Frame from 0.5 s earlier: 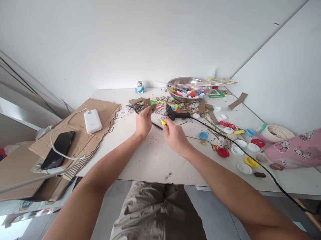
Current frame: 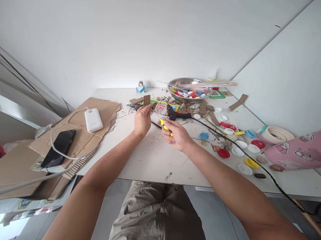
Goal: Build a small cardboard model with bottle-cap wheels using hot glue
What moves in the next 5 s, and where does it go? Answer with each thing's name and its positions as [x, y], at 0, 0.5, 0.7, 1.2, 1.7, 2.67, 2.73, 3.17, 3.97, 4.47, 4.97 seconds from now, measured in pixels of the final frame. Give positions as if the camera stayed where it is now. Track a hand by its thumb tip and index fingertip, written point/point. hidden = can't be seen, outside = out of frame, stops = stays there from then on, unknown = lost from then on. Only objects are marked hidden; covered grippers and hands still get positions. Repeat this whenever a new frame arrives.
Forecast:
yellow and black screwdriver: [162, 123] [162, 123] [163, 123] [162, 124] [161, 124] [163, 124] [162, 124] [162, 124] [157, 132] stops
small cardboard model piece: [147, 101] [147, 103] [148, 103] [147, 104] [147, 103] [150, 104] [149, 105] [148, 106] [132, 104] [138, 104] [138, 103]
black scissors: [136, 107] [136, 107] [136, 107] [136, 107] [136, 107] [136, 107] [136, 107] [136, 107] [136, 107] [141, 113] [148, 108]
left hand: [147, 109]/[153, 106] [147, 109]/[153, 108] [148, 109]/[154, 110] [148, 111]/[154, 110] [148, 110]/[153, 109] [152, 107]/[156, 112] [152, 108]/[156, 112] [152, 111]/[157, 111] [128, 101]/[134, 101] [136, 102]/[139, 103] [135, 100]/[139, 102]
right hand: [157, 120]/[155, 126] [156, 121]/[157, 127] [158, 123]/[157, 127] [158, 122]/[155, 127] [157, 121]/[155, 127] [158, 125]/[156, 128] [157, 124]/[155, 128] [159, 127]/[157, 128] [159, 134]/[157, 134] [148, 111]/[145, 110] [159, 115]/[157, 114]

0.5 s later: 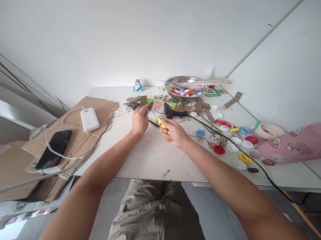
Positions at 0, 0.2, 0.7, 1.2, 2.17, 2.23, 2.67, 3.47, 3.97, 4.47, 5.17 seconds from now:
yellow and black screwdriver: [160, 121] [160, 121] [159, 122] [158, 122] [160, 122] [159, 122] [160, 122] [155, 131] stops
small cardboard model piece: [144, 101] [145, 102] [145, 103] [144, 102] [147, 102] [146, 103] [145, 105] [129, 103] [136, 102] [135, 101] [142, 105]
black scissors: [133, 105] [133, 105] [133, 105] [133, 105] [133, 105] [133, 105] [133, 105] [133, 105] [138, 111] [146, 106] [153, 120]
left hand: [144, 108]/[150, 106] [145, 108]/[151, 108] [145, 109]/[151, 108] [145, 108]/[150, 108] [149, 106]/[153, 110] [149, 107]/[153, 110] [149, 109]/[154, 109] [125, 99]/[131, 100] [133, 100]/[136, 101] [132, 98]/[136, 100] [143, 102]/[147, 102]
right hand: [154, 119]/[154, 125] [155, 121]/[154, 125] [155, 120]/[153, 125] [155, 120]/[152, 125] [155, 124]/[153, 126] [155, 122]/[153, 126] [156, 125]/[154, 126] [157, 133]/[155, 132] [145, 110]/[142, 108] [156, 113]/[155, 112] [156, 125]/[156, 127]

